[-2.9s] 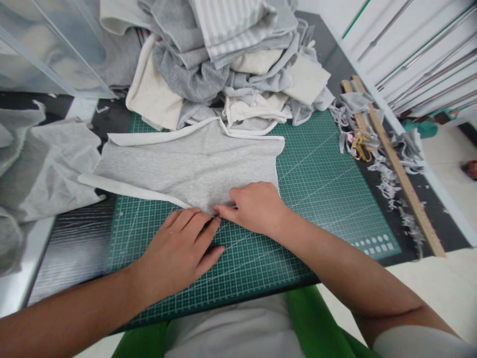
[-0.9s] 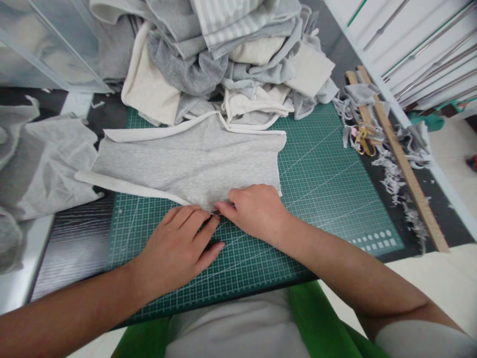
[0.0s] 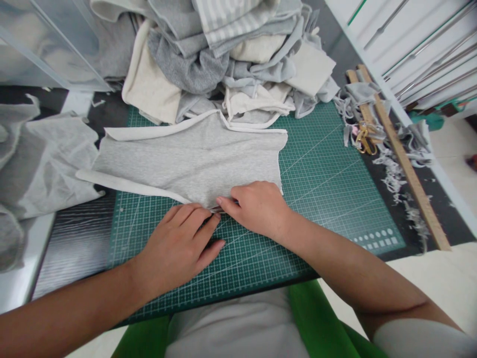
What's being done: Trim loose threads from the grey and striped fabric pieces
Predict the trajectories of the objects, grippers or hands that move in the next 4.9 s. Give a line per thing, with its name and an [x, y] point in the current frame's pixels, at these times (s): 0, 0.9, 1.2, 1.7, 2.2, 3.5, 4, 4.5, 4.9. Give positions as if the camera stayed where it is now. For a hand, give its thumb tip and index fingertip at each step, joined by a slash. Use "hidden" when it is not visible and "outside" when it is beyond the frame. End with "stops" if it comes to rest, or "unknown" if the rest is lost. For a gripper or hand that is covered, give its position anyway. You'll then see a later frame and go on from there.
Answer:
left hand: [219, 240]/[221, 218] [218, 240]/[221, 218] [218, 240]/[220, 218] [217, 239]/[221, 217] [217, 239]/[221, 218] [201, 289]/[212, 268] unknown

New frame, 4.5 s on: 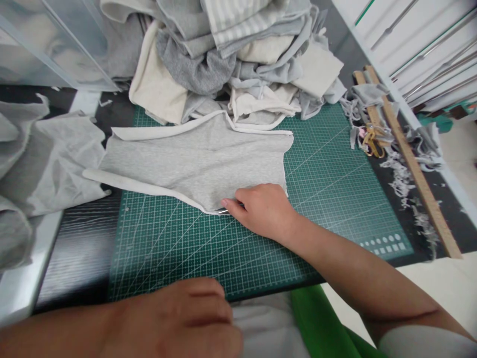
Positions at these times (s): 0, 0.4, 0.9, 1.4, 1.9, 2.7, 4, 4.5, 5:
left hand: [223, 336]/[234, 332] [231, 265]/[232, 235] [231, 265]/[233, 234] [231, 265]/[233, 234] [231, 265]/[233, 235] [231, 265]/[233, 235] [231, 265]/[234, 233] [230, 264]/[230, 233] [230, 264]/[230, 235]

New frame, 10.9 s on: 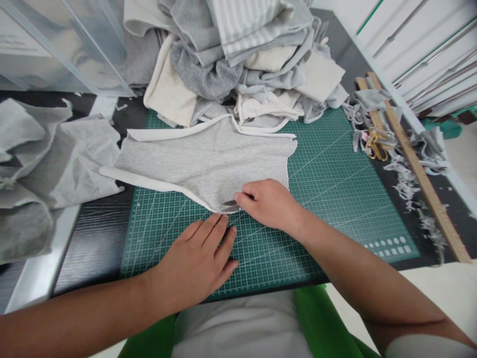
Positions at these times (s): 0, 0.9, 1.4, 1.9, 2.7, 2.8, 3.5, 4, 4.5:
small thread snips: [234, 202] [233, 200] [233, 201] [233, 202] [232, 203] [232, 203] [234, 207] [245, 196] [259, 191]
left hand: [235, 259]/[235, 231] [235, 259]/[235, 231] [234, 259]/[235, 231] [234, 258]/[234, 231] [233, 257]/[234, 232] [233, 257]/[235, 232] [222, 223]/[222, 214] [219, 206]/[223, 195] [233, 194]/[234, 182]
right hand: [238, 193]/[248, 206] [237, 191]/[250, 205] [236, 192]/[248, 205] [236, 193]/[248, 205] [236, 194]/[247, 205] [235, 195]/[246, 205] [237, 197]/[252, 210] [237, 207]/[238, 199] [250, 197]/[246, 182]

